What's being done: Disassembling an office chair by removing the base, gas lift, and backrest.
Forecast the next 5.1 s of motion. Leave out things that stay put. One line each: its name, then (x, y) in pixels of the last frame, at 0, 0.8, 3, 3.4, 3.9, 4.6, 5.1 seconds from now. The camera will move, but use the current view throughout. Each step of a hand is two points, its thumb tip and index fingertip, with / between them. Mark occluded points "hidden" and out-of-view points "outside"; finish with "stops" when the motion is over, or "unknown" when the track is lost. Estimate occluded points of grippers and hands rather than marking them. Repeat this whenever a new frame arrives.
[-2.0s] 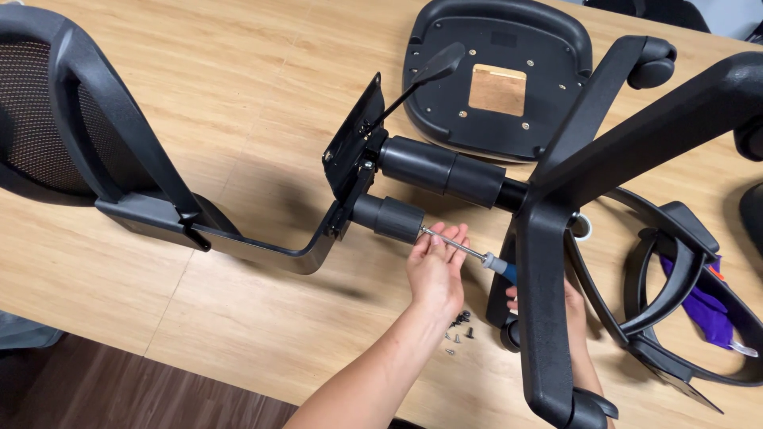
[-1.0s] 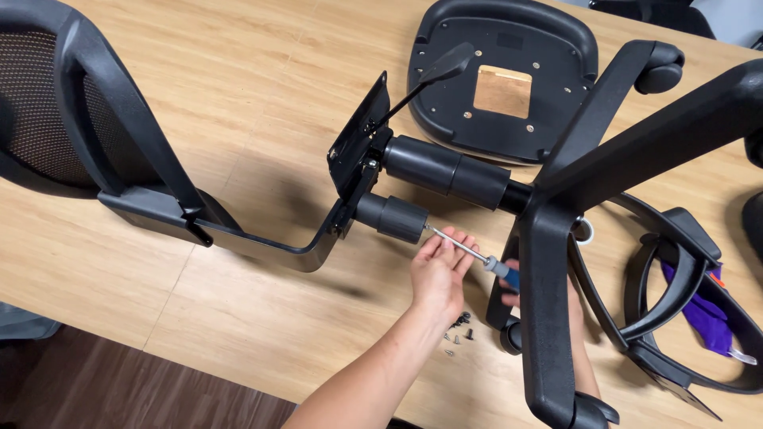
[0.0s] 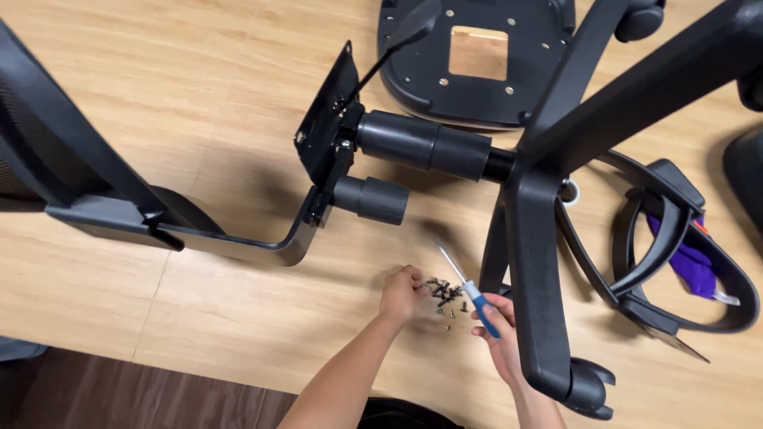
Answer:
blue-handled screwdriver: (470, 290) (362, 305) (344, 312) stops
left hand: (428, 290)/(419, 279) (365, 275)/(359, 260) (343, 198)/(341, 172) (338, 191)/(346, 180) (337, 182)/(341, 167) (331, 183)/(346, 164) (349, 185)/(367, 173)
right hand: (487, 309)/(483, 297) (375, 289)/(383, 287) (364, 198)/(355, 189) (402, 184)/(381, 190) (390, 184)/(365, 194) (367, 204)/(369, 182) (386, 192)/(386, 184)

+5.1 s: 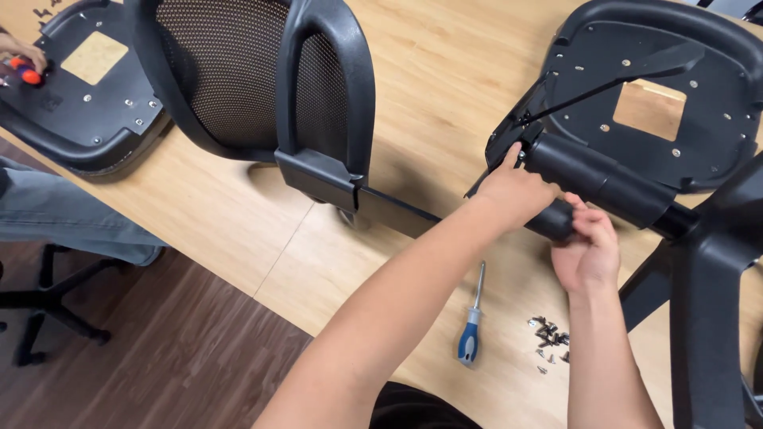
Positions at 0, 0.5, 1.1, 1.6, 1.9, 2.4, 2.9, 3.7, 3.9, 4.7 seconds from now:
black cylindrical tension knob: (552, 219) (558, 224) (558, 229) (556, 225) (564, 223) (566, 228) (577, 231) (557, 271) (566, 274) (514, 285)
left hand: (530, 204)/(549, 197) (536, 210)/(554, 199) (528, 207)/(539, 197) (505, 242)/(547, 190) (506, 234)/(547, 193) (512, 240)/(545, 192) (518, 235)/(543, 199) (511, 270)/(562, 217) (502, 249)/(541, 223) (524, 244)/(526, 234)
right hand: (577, 223)/(580, 215) (609, 212)/(603, 207) (576, 217)/(534, 216) (551, 213)/(545, 211) (570, 210)/(560, 202) (580, 208)/(552, 205) (570, 216)/(563, 211) (538, 250)/(522, 238) (554, 263)/(539, 257) (493, 288)/(515, 282)

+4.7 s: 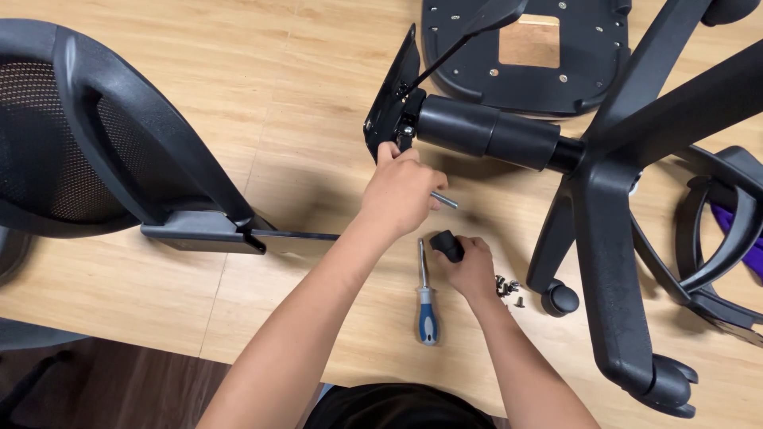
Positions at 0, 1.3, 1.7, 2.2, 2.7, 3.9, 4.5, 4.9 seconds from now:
black cylindrical tension knob: (449, 247) (436, 257) stops
mesh backrest with metal bracket: (72, 137) (72, 137) (72, 137) (72, 137) (72, 137) (72, 137) (72, 137) (56, 126)
long silver bolt: (442, 199) (366, 173) (345, 176) hidden hidden hidden hidden hidden
left hand: (437, 209)/(435, 198) (339, 167)/(331, 159) (327, 120)/(344, 128) (388, 155)/(387, 147) (385, 154)/(383, 147) (407, 175)/(389, 156) (376, 135)/(381, 169) (385, 136)/(392, 162)
right hand: (436, 253)/(456, 241) (395, 174)/(402, 167) (393, 176)/(394, 178) (415, 155)/(403, 155) (408, 158)/(404, 149) (483, 284)/(487, 282) (412, 156)/(398, 165) (402, 153)/(398, 165)

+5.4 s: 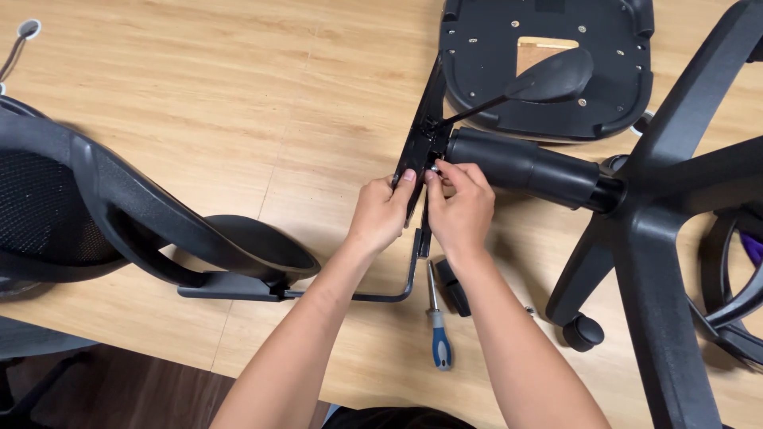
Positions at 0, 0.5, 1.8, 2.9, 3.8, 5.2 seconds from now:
mesh backrest with metal bracket: (95, 209) (165, 257) (162, 267) (219, 269) (262, 289) (262, 289)
wheeled chair base with gas lift and mechanism: (640, 199) (648, 192) (633, 192) (602, 202) (603, 211) outside
silver pivot bolt: (435, 169) (442, 131) (518, 323) stops
left hand: (411, 169)/(414, 202) (414, 181)/(413, 208) (414, 185)/(416, 210) (386, 188)/(390, 202) (388, 196)/(393, 211) outside/(745, 110)
right hand: (431, 173)/(436, 162) (445, 119)/(449, 124) (425, 208)/(423, 214) (430, 272)/(444, 272) (460, 304)/(493, 268) (682, 338)/(751, 290)

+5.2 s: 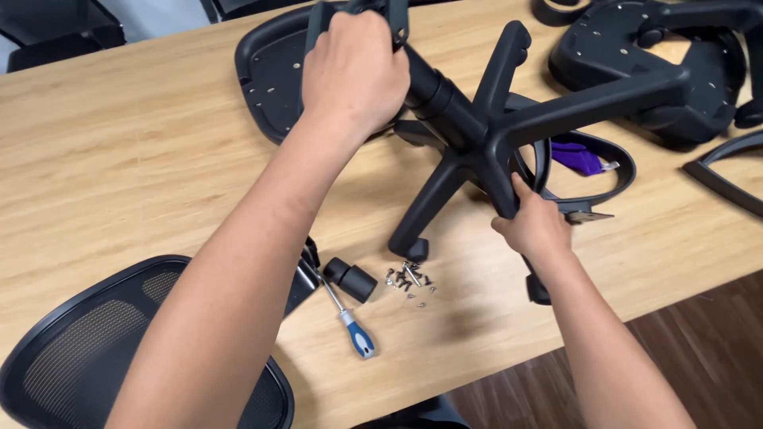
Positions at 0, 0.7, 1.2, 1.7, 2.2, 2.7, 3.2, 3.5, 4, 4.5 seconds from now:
wheeled chair base with gas lift and mechanism: (483, 143) (484, 159) (407, 126) (111, 110) outside outside outside (75, 187) stops
long silver bolt: hidden hidden hidden hidden outside outside (147, 205) (311, 216) (433, 268) (434, 263)
left hand: (389, 55)/(380, 65) (423, 26)/(417, 27) unknown
right hand: (496, 226)/(517, 172) (479, 236)/(505, 186) (419, 211)/(446, 160) (221, 192)/(233, 136) (144, 206)/(150, 164) (170, 188)/(168, 155) (177, 222)/(160, 214) (307, 217)/(311, 215) (431, 271)/(432, 264) (426, 261)/(423, 254)

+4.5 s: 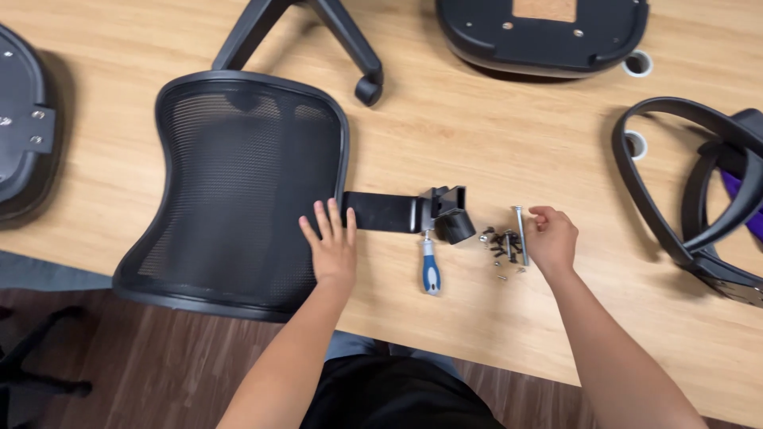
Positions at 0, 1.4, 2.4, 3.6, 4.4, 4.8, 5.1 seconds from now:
mesh backrest with metal bracket: (244, 197) (187, 99) (258, 81) (284, 200) (280, 203) (278, 200) (287, 202)
left hand: (344, 254)/(354, 209) (373, 96)/(387, 80) (378, 162)/(388, 87) (374, 183)/(353, 126) (361, 195)/(342, 128) (357, 191)/(341, 130) (363, 151)/(343, 138)
right hand: (525, 224)/(525, 216) (479, 112)/(473, 102) (479, 122)/(467, 129) (387, 138)/(386, 111) (386, 141)/(385, 116) (386, 139)/(384, 114) (372, 143)/(377, 129)

